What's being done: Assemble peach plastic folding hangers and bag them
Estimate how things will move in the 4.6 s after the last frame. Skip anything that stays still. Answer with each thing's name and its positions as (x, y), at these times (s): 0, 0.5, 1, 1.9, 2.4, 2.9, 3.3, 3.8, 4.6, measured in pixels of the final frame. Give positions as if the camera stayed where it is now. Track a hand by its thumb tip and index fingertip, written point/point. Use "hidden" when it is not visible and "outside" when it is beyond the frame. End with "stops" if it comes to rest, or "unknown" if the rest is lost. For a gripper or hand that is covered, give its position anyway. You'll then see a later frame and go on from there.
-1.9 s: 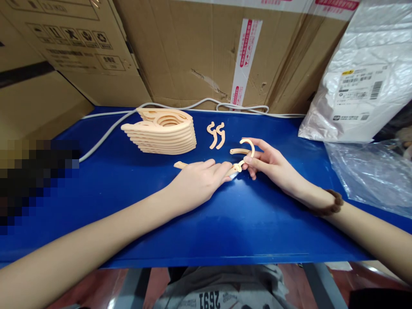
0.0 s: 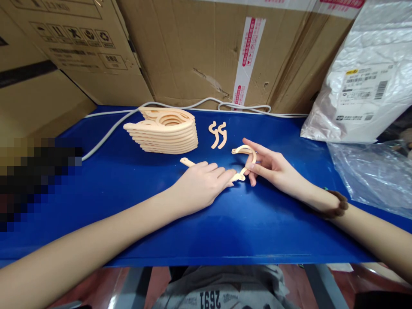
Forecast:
peach hanger hook: (252, 153) (253, 146) (235, 133) (227, 141) (216, 140) (220, 144) (230, 141) (222, 141) (231, 142)
peach hanger arm: (212, 173) (210, 180) (207, 179) (201, 182) (204, 184) (206, 185) (204, 184) stops
peach hanger arm: (247, 152) (247, 152) (247, 152) (253, 155) (259, 158) (258, 161) (257, 162) (255, 166) (251, 175)
left hand: (231, 183)/(231, 174) (230, 179)/(231, 175) (229, 161)/(227, 167) (228, 163)/(231, 167) (229, 164)/(232, 167) (230, 169)/(232, 169) (229, 168)/(234, 165) (229, 169)/(228, 168) (230, 162)/(234, 161)
right hand: (247, 165)/(239, 138) (246, 163)/(243, 134) (252, 156)/(245, 139) (255, 156)/(246, 150) (264, 156)/(250, 154) (255, 156)/(246, 156) (252, 158)/(244, 158) (243, 173)/(242, 163) (242, 179)/(243, 178)

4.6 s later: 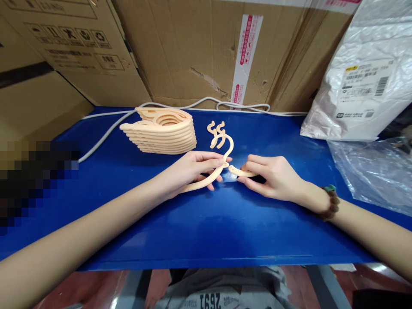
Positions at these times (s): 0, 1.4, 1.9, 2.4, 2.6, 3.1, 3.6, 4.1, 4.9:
peach hanger hook: (230, 141) (231, 147) (230, 145) (229, 148) (229, 145) (229, 146) (229, 147) (229, 148) (239, 151)
peach hanger arm: (202, 184) (202, 187) (202, 187) (203, 188) (204, 187) (204, 187) (204, 187) (210, 184) (197, 177)
peach hanger arm: (250, 174) (248, 178) (248, 180) (246, 180) (245, 180) (244, 181) (244, 181) (244, 180) (247, 177)
left hand: (228, 161)/(233, 161) (229, 169)/(228, 174) (230, 169)/(228, 174) (231, 170)/(231, 175) (231, 168)/(232, 172) (229, 167)/(235, 173) (232, 168)/(235, 177) (230, 169)/(224, 188) (231, 182)/(219, 180)
right hand: (241, 179)/(243, 178) (239, 182)/(243, 178) (238, 183)/(244, 180) (239, 184)/(249, 185) (239, 182)/(252, 187) (237, 182)/(248, 188) (237, 182)/(249, 189) (236, 180)/(248, 187) (241, 171)/(250, 175)

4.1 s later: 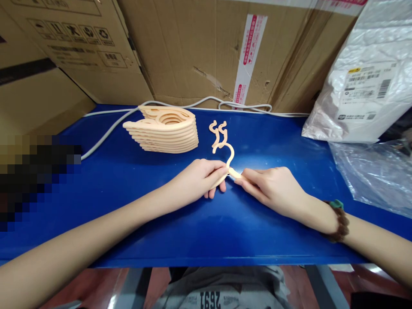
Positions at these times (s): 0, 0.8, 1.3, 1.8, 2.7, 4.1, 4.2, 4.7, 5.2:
peach hanger hook: (231, 149) (241, 151) (240, 152) (241, 152) (237, 152) (248, 152) stops
peach hanger arm: (212, 184) (199, 176) (199, 176) (200, 176) (220, 183) (248, 174) (248, 174) (251, 172) (252, 172)
peach hanger arm: (246, 180) (249, 178) (253, 162) (250, 158) (244, 152) (254, 147) stops
small peach hanger end clip: (215, 133) (215, 133) (215, 133) (215, 133) (215, 133) (215, 133) (216, 133) (215, 142) (204, 150)
small peach hanger end clip: (223, 133) (223, 133) (223, 133) (223, 133) (223, 133) (223, 133) (224, 134) (224, 144) (215, 152)
left hand: (232, 169)/(225, 188) (233, 182)/(221, 179) (233, 182)/(219, 179) (233, 182)/(221, 178) (235, 190)/(229, 183) (231, 174)/(233, 161) (230, 175)/(230, 153) (231, 177)/(224, 165) (230, 170)/(225, 166)
right hand: (238, 180)/(249, 187) (243, 171)/(252, 175) (249, 171)/(247, 168) (243, 177)/(239, 167) (248, 163)/(244, 165) (263, 154)/(261, 155) (263, 153)/(261, 154) (268, 153)/(264, 154) (267, 153)/(264, 156)

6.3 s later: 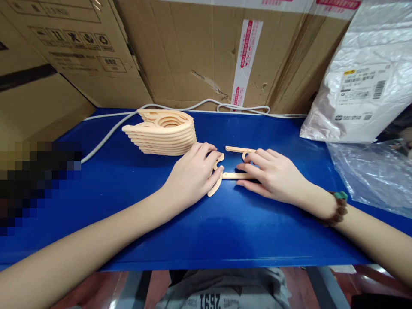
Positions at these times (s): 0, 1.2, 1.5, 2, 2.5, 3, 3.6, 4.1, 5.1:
peach hanger hook: (245, 155) (251, 152) (250, 154) (251, 152) (251, 151) (252, 151) (251, 150) (249, 152) (247, 155)
peach hanger arm: (249, 150) (258, 144) (257, 146) (258, 145) (258, 144) (258, 143) (258, 143) (256, 143) (254, 149)
small peach hanger end clip: hidden (214, 171) (213, 174) (219, 179) stops
small peach hanger end clip: (218, 177) (222, 187) (220, 190) (213, 168) (219, 156) (219, 166) (220, 168) (220, 172) (221, 176)
left hand: (221, 166)/(222, 157) (226, 173)/(218, 167) (222, 171)/(216, 174) (221, 157)/(218, 167) (216, 157)/(219, 157) (222, 166)/(220, 167) (225, 168)/(218, 179) (228, 177)/(220, 175) (224, 178)/(214, 176)
right hand: (239, 180)/(242, 171) (241, 177)/(243, 171) (241, 176)/(242, 171) (241, 174)/(242, 169) (242, 173)/(239, 166) (242, 173)/(240, 166) (241, 175)/(239, 167) (240, 177)/(238, 170) (240, 180)/(242, 175)

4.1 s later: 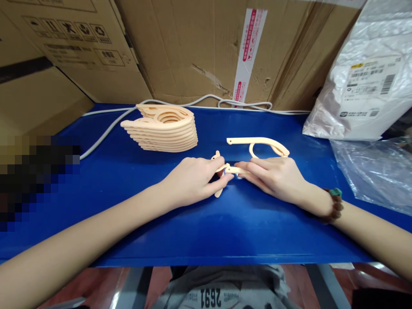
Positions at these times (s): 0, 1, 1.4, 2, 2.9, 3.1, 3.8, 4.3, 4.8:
peach hanger arm: (258, 140) (256, 146) stops
left hand: (229, 174)/(221, 172) (225, 175)/(215, 173) (223, 172)/(215, 173) (221, 170)/(214, 174) (230, 175)/(218, 171) (231, 174)/(218, 171) (231, 175)/(220, 169) (228, 174)/(216, 173) (227, 175)/(214, 175)
right hand: (242, 174)/(239, 167) (241, 177)/(244, 173) (241, 176)/(243, 174) (240, 177)/(244, 175) (240, 178)/(242, 177) (240, 179)/(242, 177) (242, 178)/(242, 176) (240, 177)/(244, 176) (239, 178)/(245, 177)

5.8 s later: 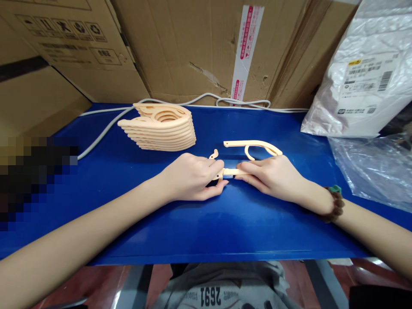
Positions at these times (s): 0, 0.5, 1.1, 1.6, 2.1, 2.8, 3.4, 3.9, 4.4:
peach hanger hook: (247, 150) (245, 150) (247, 150) (242, 148) (243, 148) (246, 151) (246, 150) (247, 145) (247, 141)
peach hanger arm: (247, 173) (247, 174) (247, 170) (245, 167) (246, 167) (249, 177) (248, 183) (247, 181) (246, 179)
small peach hanger end clip: (216, 167) (216, 167) (216, 167) (216, 167) (216, 167) (216, 167) (225, 165) (233, 163) (233, 163)
small peach hanger end clip: (219, 175) (219, 176) (220, 172) (218, 169) (217, 170) (221, 181) stops
left hand: (224, 178)/(214, 177) (226, 178)/(213, 180) (225, 170)/(216, 170) (222, 168)/(218, 159) (223, 170)/(219, 160) (223, 181)/(217, 184) (220, 180)/(220, 183) (222, 170)/(224, 175) (230, 183)/(223, 176)
right hand: (239, 174)/(240, 173) (239, 176)/(239, 174) (240, 172)/(242, 171) (248, 162)/(246, 160) (258, 147)/(259, 151) (253, 151)/(250, 154) (254, 151)/(253, 154) (256, 147)/(255, 152) (256, 146)/(254, 148)

